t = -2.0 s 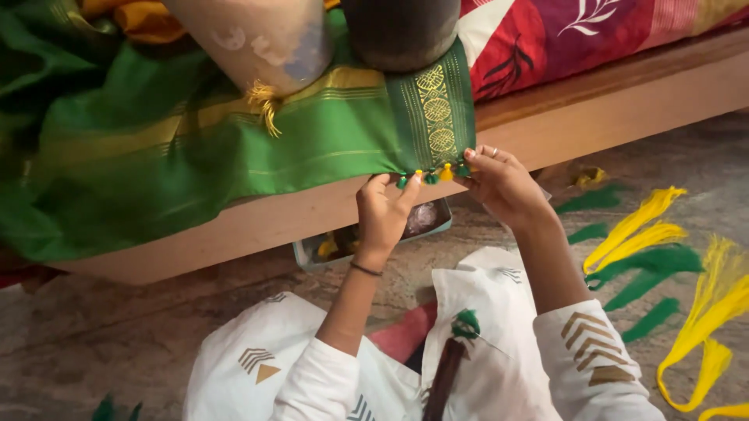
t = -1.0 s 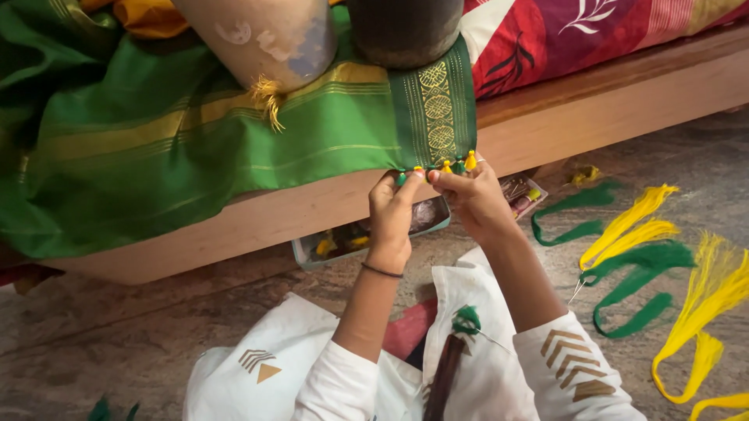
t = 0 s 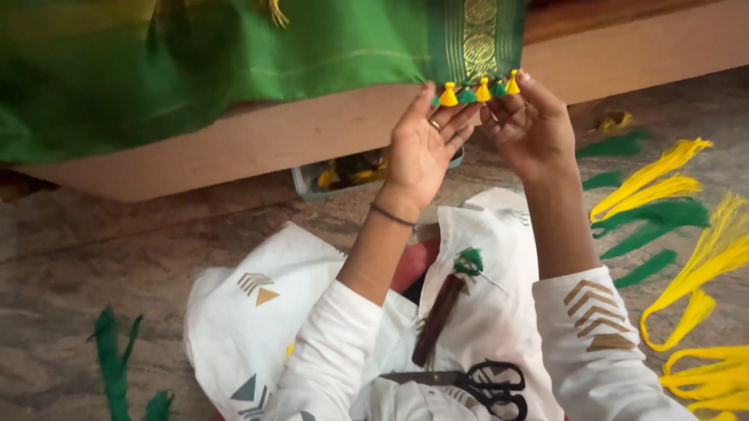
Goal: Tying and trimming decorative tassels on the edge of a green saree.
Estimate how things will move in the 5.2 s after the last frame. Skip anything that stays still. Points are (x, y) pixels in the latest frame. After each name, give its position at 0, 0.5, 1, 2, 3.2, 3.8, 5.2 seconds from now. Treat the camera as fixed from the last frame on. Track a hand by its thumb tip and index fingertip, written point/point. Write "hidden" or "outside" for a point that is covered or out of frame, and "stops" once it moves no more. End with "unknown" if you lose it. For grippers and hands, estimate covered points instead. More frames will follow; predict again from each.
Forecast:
green silk saree: (246, 58) (255, 68) (238, 47) (239, 41) (236, 38) (239, 47) (245, 37)
left hand: (423, 90)/(452, 82) (468, 95)/(470, 89) (479, 96)/(481, 91) (381, 110)/(450, 80) (404, 97)/(424, 88) (436, 111)/(443, 120) (414, 110)/(447, 91)
right hand: (526, 76)/(513, 73) (496, 105)/(505, 88) (542, 65)/(518, 65) (533, 91)/(520, 78) (531, 81)/(528, 73) (459, 121)/(463, 110) (490, 132)/(495, 117)

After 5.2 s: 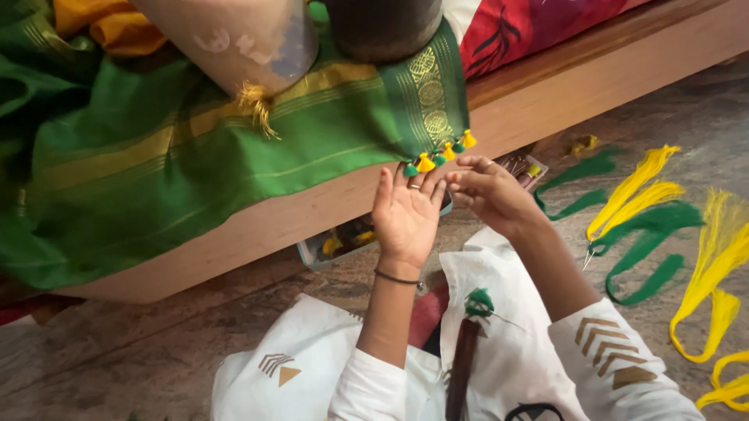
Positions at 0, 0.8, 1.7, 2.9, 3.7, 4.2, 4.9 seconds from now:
green silk saree: (222, 150) outside outside (99, 220) (123, 216) (120, 212) (139, 206)
yellow tassel with needle: outside outside outside (391, 252) (385, 250) (397, 242) (383, 252)
left hand: (386, 171)/(413, 148) (228, 400)/(254, 359) (262, 365)/(269, 350) (360, 217)/(365, 213) (360, 213)/(365, 212) (360, 212)/(365, 209) (362, 205)/(370, 204)
right hand: (461, 175)/(461, 160) (514, 330)/(519, 326) outside (386, 230)/(384, 220) (385, 229)/(383, 220) (389, 223)/(387, 217) (383, 221)/(379, 216)

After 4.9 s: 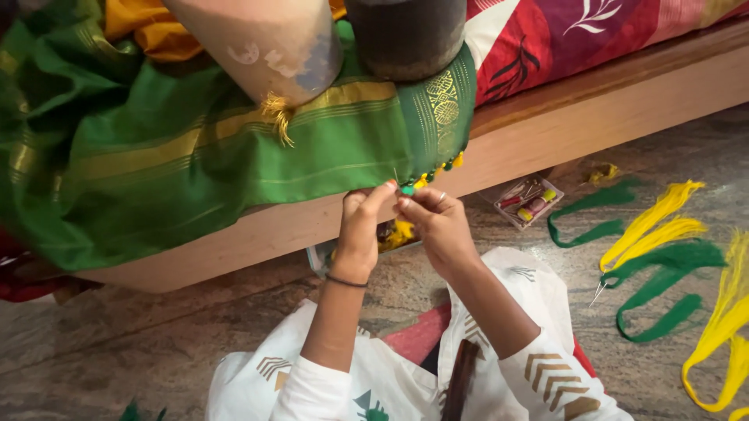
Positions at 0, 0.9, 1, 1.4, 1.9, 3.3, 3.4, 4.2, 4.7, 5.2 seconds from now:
green silk saree: (232, 150) (224, 146) (220, 150) (219, 144) (221, 161) (228, 147) (229, 149) (225, 143) (230, 145) (233, 144)
yellow tassel with needle: (404, 228) (399, 205) (404, 202) (401, 196) (388, 207) (445, 201) (432, 225) (427, 231) (415, 219) (417, 214)
right hand: (405, 201)/(402, 196) (407, 194)/(419, 185) (401, 192)/(411, 178) (391, 171)/(392, 161) (404, 179)/(402, 171) (455, 146)/(449, 150) (439, 185)/(429, 178) (420, 207)/(418, 203) (414, 199)/(411, 196) (414, 197)/(413, 196)

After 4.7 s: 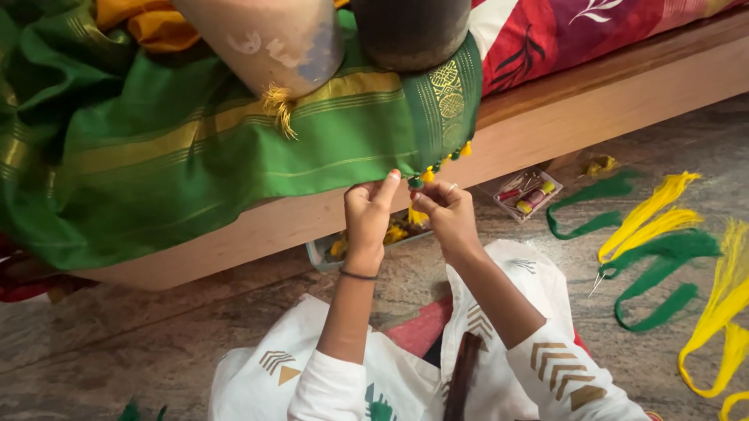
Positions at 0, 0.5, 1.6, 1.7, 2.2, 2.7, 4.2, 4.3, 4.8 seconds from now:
green silk saree: (234, 140) (237, 140) (233, 144) (233, 143) (239, 140) (240, 141) (245, 143) (244, 139) (249, 135)
yellow tassel with needle: (417, 215) (419, 210) (418, 196) (414, 192) (404, 176) (411, 175) (412, 190) (415, 194) (417, 185)
left hand: (394, 173)/(400, 172) (393, 174)/(400, 174) (412, 173)/(417, 164) (408, 171)/(417, 163) (394, 176)/(414, 168) (405, 176)/(390, 165) (407, 186)/(398, 190) (406, 187)/(398, 187) (412, 177)/(423, 182)
right hand: (416, 195)/(413, 192) (416, 193)/(415, 192) (419, 155)/(418, 148) (415, 149)/(414, 147) (419, 116)/(421, 115) (432, 137)/(433, 134) (421, 168)/(412, 176) (409, 173)/(408, 178) (420, 191)/(409, 191)

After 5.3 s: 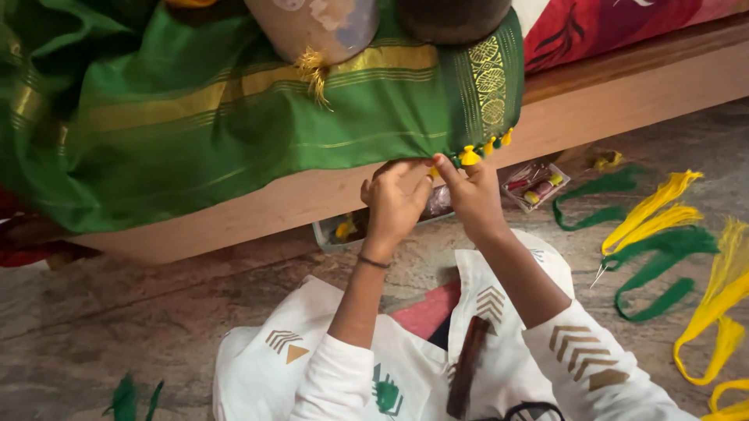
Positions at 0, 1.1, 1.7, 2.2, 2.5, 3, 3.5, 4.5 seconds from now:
green silk saree: (267, 108) (279, 121) (276, 121) (267, 115) stops
brown comb: (467, 367) (477, 368) (469, 299) (454, 185) (453, 183) (485, 188) (504, 188) (504, 364)
left hand: (433, 171)/(427, 165) (434, 156)/(445, 161) (433, 157)/(441, 163) (429, 155)/(436, 158) (430, 156)/(437, 159) (430, 157)/(436, 160) (440, 164)/(445, 160) (437, 177)/(443, 177)
right hand: (438, 160)/(433, 165) (469, 373)/(464, 369) (479, 282)/(469, 278) (481, 197)/(460, 178) (486, 189)/(463, 168) (501, 196)/(487, 181) (488, 171)/(478, 175) (472, 241)/(461, 226)

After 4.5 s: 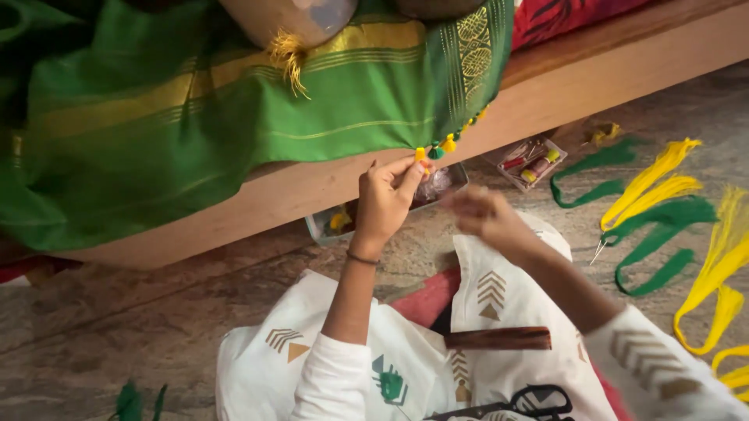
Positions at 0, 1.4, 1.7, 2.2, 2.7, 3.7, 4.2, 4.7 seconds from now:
right hand: (461, 229)/(449, 214) (449, 183)/(450, 168) (421, 92)/(417, 81) (360, 48)/(366, 40) (348, 62)/(347, 48) unknown

